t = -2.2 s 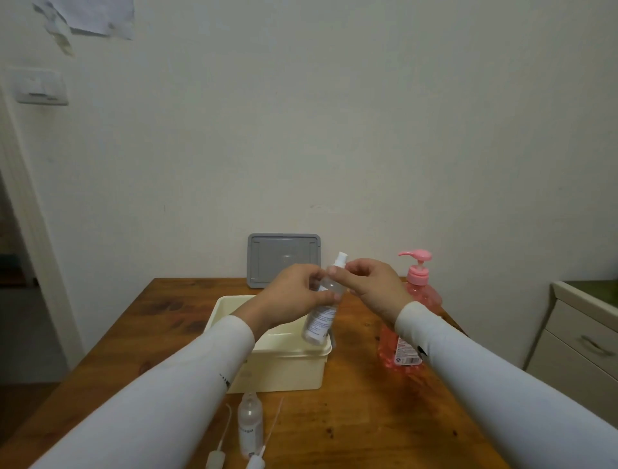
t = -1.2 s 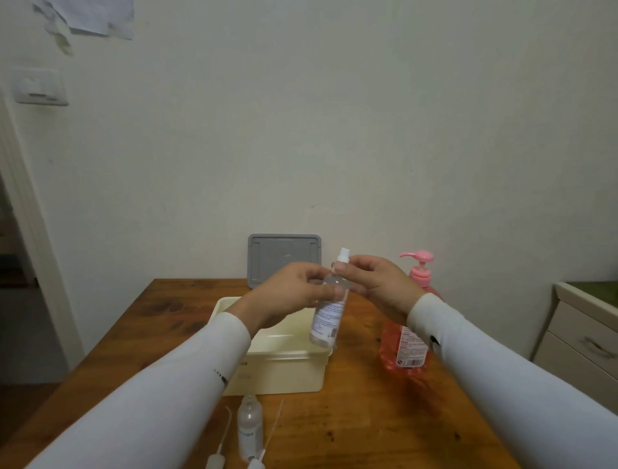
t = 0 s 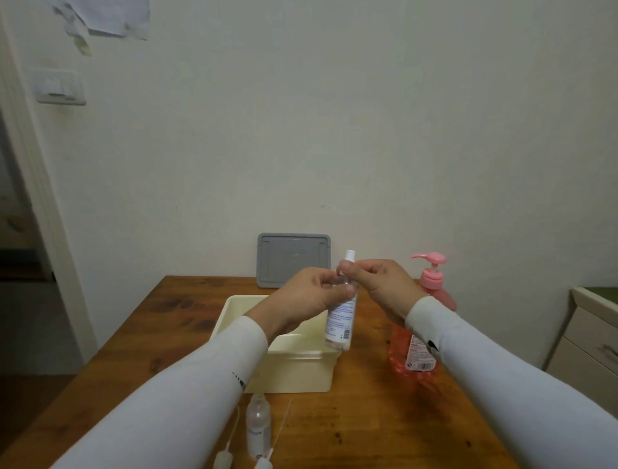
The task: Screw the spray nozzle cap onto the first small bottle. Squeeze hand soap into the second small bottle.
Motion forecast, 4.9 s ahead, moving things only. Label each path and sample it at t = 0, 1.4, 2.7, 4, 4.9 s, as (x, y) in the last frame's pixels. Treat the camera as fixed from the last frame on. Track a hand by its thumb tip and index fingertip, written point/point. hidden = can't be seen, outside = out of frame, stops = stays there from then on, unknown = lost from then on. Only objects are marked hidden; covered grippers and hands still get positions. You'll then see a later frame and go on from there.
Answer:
small clear bottle with white and blue label: (342, 313) (358, 404) stops
white spray nozzle cap: (349, 259) (362, 365) stops
small clear bottle with orange-banded label: (259, 426) (259, 426) (252, 444) (397, 276) (414, 254)
left hand: (356, 288)/(357, 284) (376, 397)/(367, 377) (271, 433)/(274, 402) (398, 289)/(393, 265) (420, 262)/(424, 246)
right hand: (340, 261)/(335, 276) (349, 289)/(356, 272) (349, 296)/(355, 278) (441, 239)/(432, 256) (430, 245)/(430, 266)

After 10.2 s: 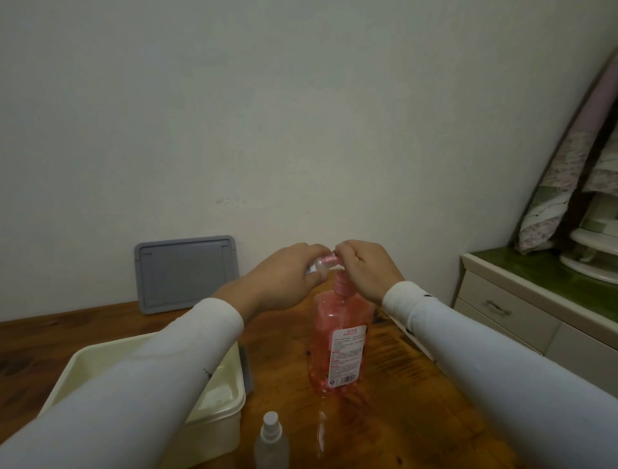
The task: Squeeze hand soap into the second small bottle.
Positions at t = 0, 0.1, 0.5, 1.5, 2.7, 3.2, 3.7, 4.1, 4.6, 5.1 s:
right hand: (342, 244)/(339, 264) (342, 249)/(341, 271) (339, 244)/(337, 266) (341, 248)/(336, 270) (340, 245)/(336, 263) (341, 244)/(335, 263) (340, 244)/(334, 262) (340, 249)/(334, 269) (342, 252)/(335, 274) (342, 255)/(340, 279)

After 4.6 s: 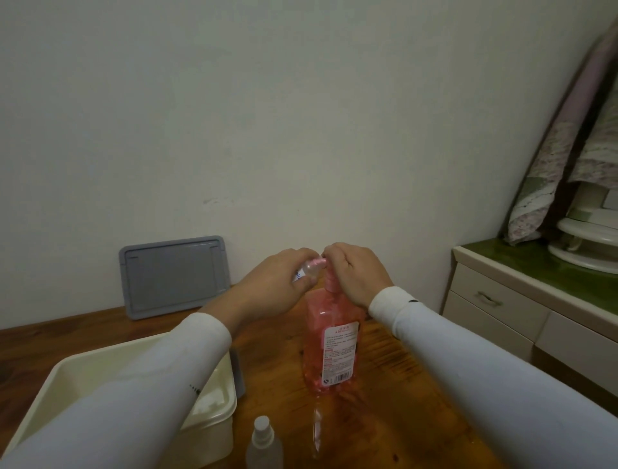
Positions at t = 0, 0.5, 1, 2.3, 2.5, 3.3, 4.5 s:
small clear bottle with orange-banded label: (304, 273) (305, 274) (303, 275) (303, 269) (305, 275) (303, 269) (293, 283)
right hand: (331, 248)/(326, 271) (332, 252)/(331, 276) (330, 252)/(331, 278) (332, 240)/(323, 260) (333, 249)/(327, 273) (333, 243)/(324, 261) (331, 229)/(326, 242)

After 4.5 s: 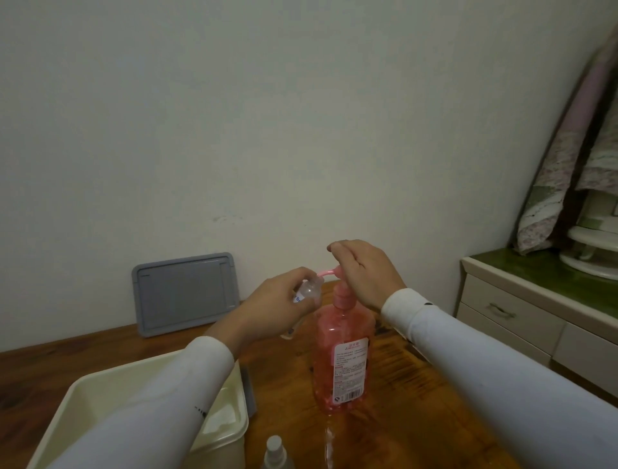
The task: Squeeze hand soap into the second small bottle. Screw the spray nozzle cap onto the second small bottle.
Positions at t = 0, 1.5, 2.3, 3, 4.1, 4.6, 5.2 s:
small clear bottle with orange-banded label: (302, 300) (104, 424) outside outside (161, 462) (158, 462) (166, 444)
white spray nozzle cap: hidden outside outside (123, 376) (146, 400) (156, 404) (164, 385)
left hand: (322, 294)/(322, 274) (132, 391)/(134, 348) outside/(83, 424) (120, 467)/(117, 410) (193, 442)/(181, 384) (199, 432)/(187, 390) (206, 409)/(196, 377)
right hand: (339, 246)/(334, 258) outside outside (162, 347)/(165, 302) (174, 374)/(171, 345) (172, 385)/(180, 360) (192, 351)/(171, 356)

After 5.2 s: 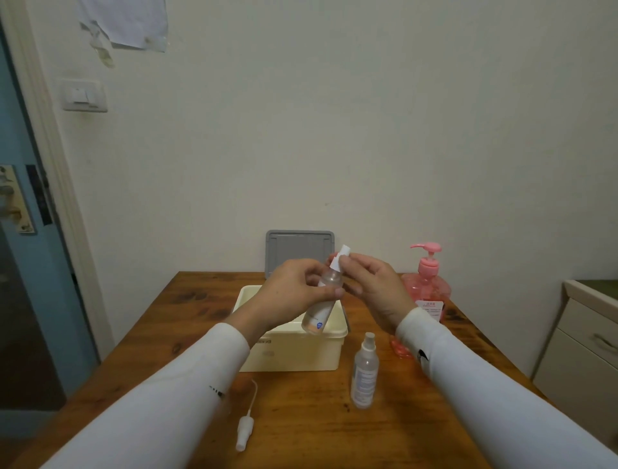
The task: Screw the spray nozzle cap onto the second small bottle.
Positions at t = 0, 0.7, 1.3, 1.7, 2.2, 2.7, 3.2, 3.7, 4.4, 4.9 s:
small clear bottle with orange-banded label: (323, 302) (318, 299) (322, 300) (323, 299) (334, 301) (327, 300) (309, 314) (300, 379) (308, 388) (308, 386)
white spray nozzle cap: (340, 258) (334, 258) (339, 258) (338, 256) (343, 250) (336, 251) (316, 275) (303, 347) (309, 355) (309, 354)
left hand: (345, 288)/(338, 276) (341, 282)/(332, 271) (340, 283)/(339, 276) (341, 279)/(337, 275) (340, 273)/(358, 281) (341, 276)/(345, 277) (323, 296)/(318, 289) (315, 359)/(306, 345) (327, 372)/(318, 358) (285, 352)/(289, 324)
right hand: (340, 259)/(327, 261) (337, 260)/(323, 265) (333, 262)/(321, 262) (331, 257)/(326, 266) (340, 255)/(316, 263) (328, 254)/(319, 263) (308, 276)/(310, 271) (326, 322)/(334, 287) (326, 322)/(333, 291) (321, 315)/(328, 288)

